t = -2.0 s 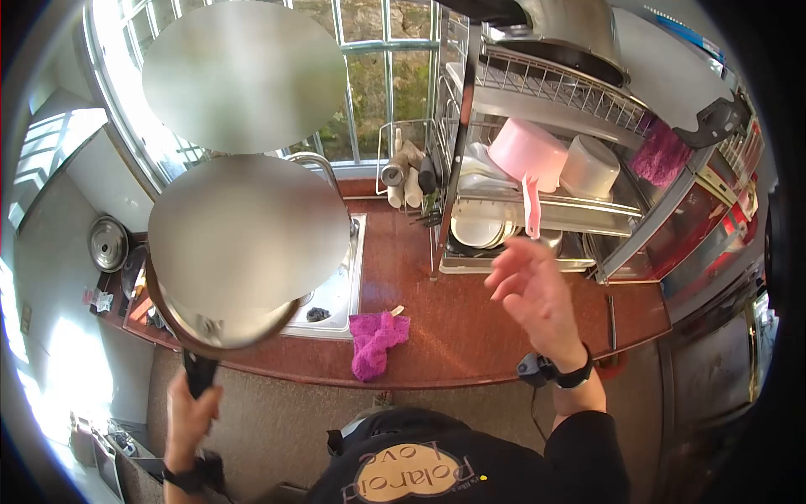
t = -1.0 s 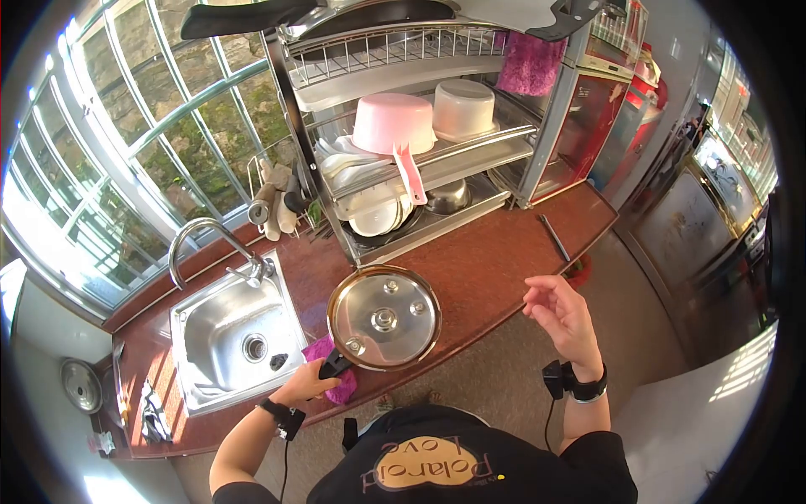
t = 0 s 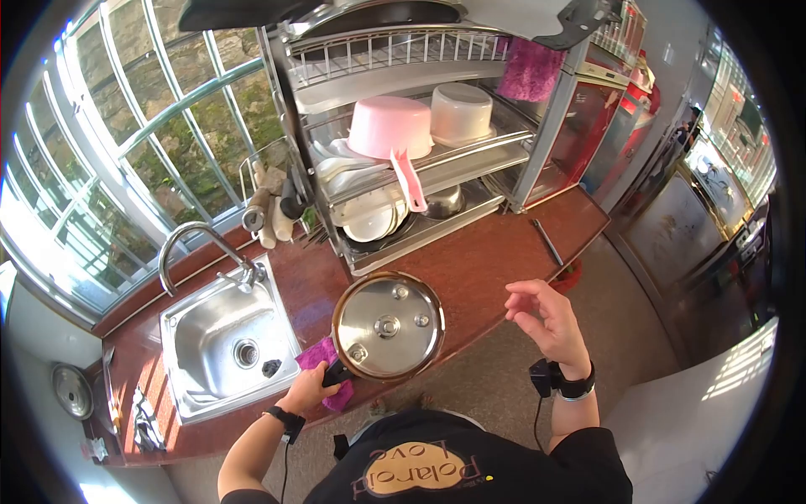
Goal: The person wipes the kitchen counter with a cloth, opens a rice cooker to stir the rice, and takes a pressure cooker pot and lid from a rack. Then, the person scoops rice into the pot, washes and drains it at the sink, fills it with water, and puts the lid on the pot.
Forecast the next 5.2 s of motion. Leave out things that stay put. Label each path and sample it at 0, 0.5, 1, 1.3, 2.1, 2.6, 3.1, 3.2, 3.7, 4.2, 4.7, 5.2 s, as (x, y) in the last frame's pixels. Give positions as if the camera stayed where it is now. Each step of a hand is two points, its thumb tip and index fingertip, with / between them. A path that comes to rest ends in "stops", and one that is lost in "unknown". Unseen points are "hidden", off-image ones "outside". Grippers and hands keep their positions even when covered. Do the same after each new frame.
steel pressure cooker pot with black handle: (365, 8) (365, 8) (365, 8) outside outside outside outside outside outside outside stops
white cutting board with gray handle: (535, 18) (535, 18) (535, 18) (535, 18) (535, 18) (535, 18) (529, 8) (528, 8) outside (660, 186) (598, 264) (531, 303)
left hand: (339, 386)/(325, 373) (345, 390)/(324, 374) (125, 85)/(151, 101) outside/(238, 16) outside/(268, 28) outside/(253, 19) outside/(260, 22) outside/(264, 26) outside/(288, 19) (182, 6)/(252, 35) (155, 194)/(222, 199) (129, 165)/(165, 166)
right hand: (515, 315)/(510, 290) (535, 310)/(533, 286) (515, 62)/(482, 53) outside outside outside (592, 23)/(580, 17) (586, 29)/(577, 19) (614, 52)/(610, 34) (692, 326)/(692, 307) (663, 374)/(668, 360) (579, 355)/(579, 344)

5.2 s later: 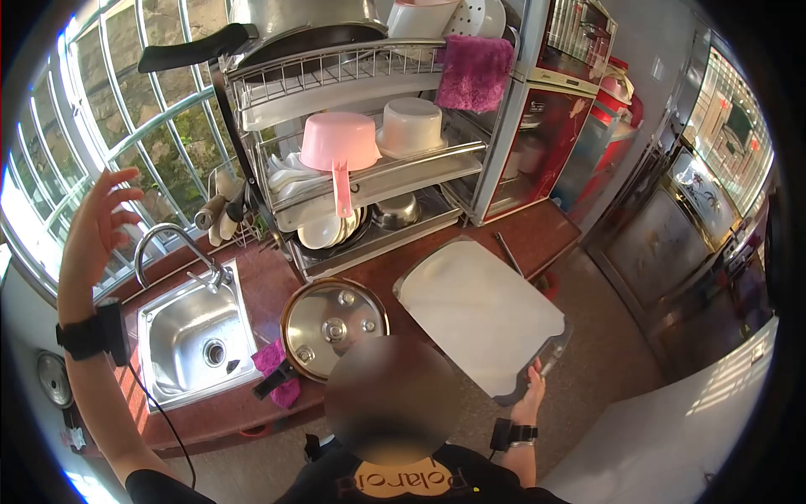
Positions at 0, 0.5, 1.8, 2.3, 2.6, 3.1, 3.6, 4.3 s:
steel pressure cooker pot with black handle: (306, 19) (306, 19) outside outside (513, 91) (603, 292) (566, 285) (634, 269)
white cutting board with gray handle: (482, 315) (454, 302) (470, 327) stops
left hand: (105, 171)/(132, 173) (112, 55)/(147, 76) (166, 52)/(192, 68) (119, 258)/(177, 158) (344, 458)/(384, 346) (538, 405)/(556, 383) (513, 398)/(527, 373) (638, 309)/(633, 307)
right hand: (531, 369)/(533, 357) (504, 353)/(497, 352) outside unknown

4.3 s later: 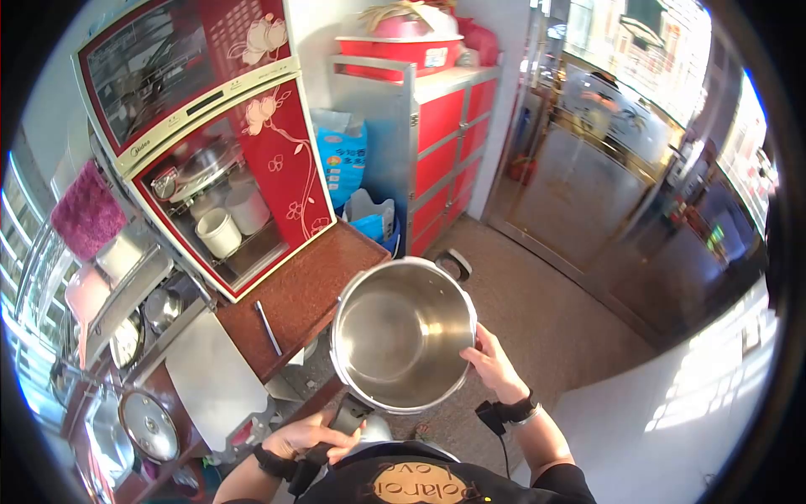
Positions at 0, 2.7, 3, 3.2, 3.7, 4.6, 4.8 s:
steel pressure cooker pot with black handle: (403, 335) hidden (340, 307) (341, 304) (343, 301) (342, 295) (337, 291)

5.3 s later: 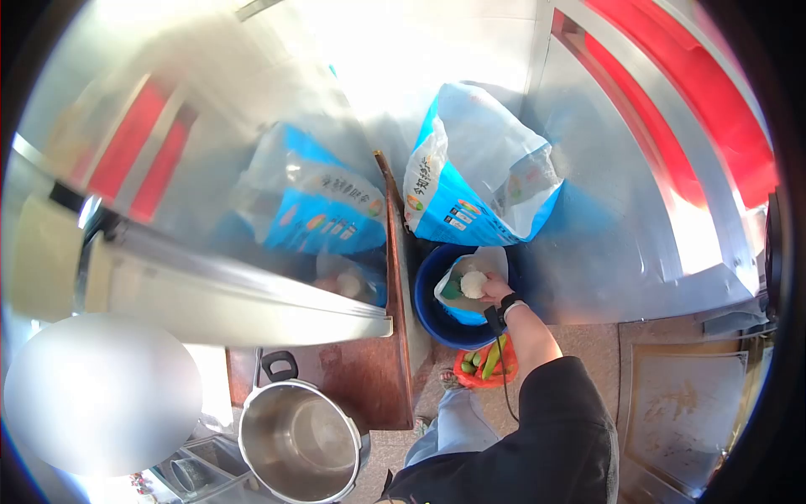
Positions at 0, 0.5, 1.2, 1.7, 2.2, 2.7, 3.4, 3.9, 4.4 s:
steel pressure cooker pot with black handle: (302, 442) (297, 444) (309, 469) (361, 498) outside (329, 485) outside outside (158, 481)
clear plastic measuring cup: (474, 285) (478, 284) (480, 288) (409, 465) (366, 502) (485, 302) hidden hidden hidden
left hand: outside/(338, 497) outside outside outside outside outside outside outside outside
right hand: (481, 290)/(478, 276) (485, 295)/(485, 279) (489, 303)/(485, 285) (427, 481)/(412, 446) (404, 503)/outside (485, 317)/(505, 286) outside outside (125, 461)/(123, 459)

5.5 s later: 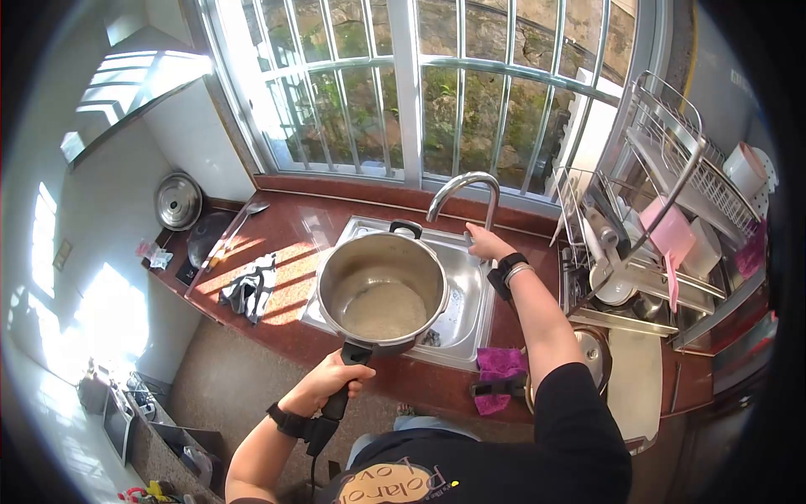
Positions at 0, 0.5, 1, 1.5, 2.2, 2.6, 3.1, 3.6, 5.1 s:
steel pressure cooker pot with black handle: (382, 290) (399, 258) (397, 259) (408, 274) (409, 278) (405, 276) (404, 276) (402, 276) (393, 269)
chrome faucet lever: (469, 236) (466, 247) (466, 247) (463, 250) (463, 250) (463, 250) (463, 250) (463, 250) (457, 247)
left hand: (372, 373)/(365, 363) (375, 321)/(372, 313) (370, 320)/(371, 309) (377, 332)/(376, 320) (374, 332)/(375, 321) (371, 331)/(372, 320) (370, 332)/(371, 319) (366, 332)/(367, 321) (361, 323)/(365, 314)
right hand: (468, 249)/(466, 229) (472, 264)/(460, 242) (465, 264)/(459, 240) (427, 313)/(421, 305) (419, 318)/(413, 310) (426, 327)/(418, 323) (392, 319)/(379, 313) (394, 301)/(384, 294) (458, 254)/(451, 250)

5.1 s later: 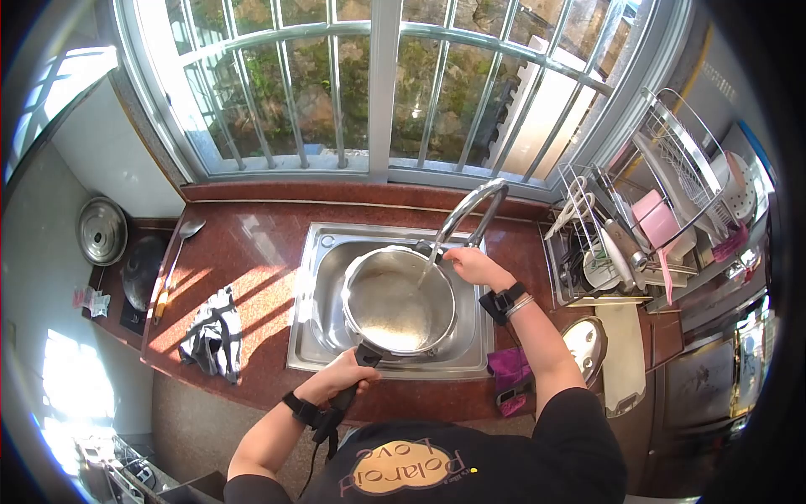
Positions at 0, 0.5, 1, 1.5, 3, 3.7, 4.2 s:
steel pressure cooker pot with black handle: (399, 301) (379, 296) (369, 291) (354, 296) (328, 285) (326, 270) (326, 267)
left hand: (381, 375)/(378, 360) (370, 374)/(363, 359) (362, 376)/(356, 359) (346, 384)/(339, 360) (347, 370)/(329, 350) (344, 358)/(320, 337) (346, 357)/(321, 338)
right hand: (458, 263)/(449, 259) (424, 309)/(428, 296) (421, 304)/(415, 289) (403, 322)/(396, 308) (361, 327)/(353, 314) (350, 326)/(341, 308) (351, 325)/(346, 304)

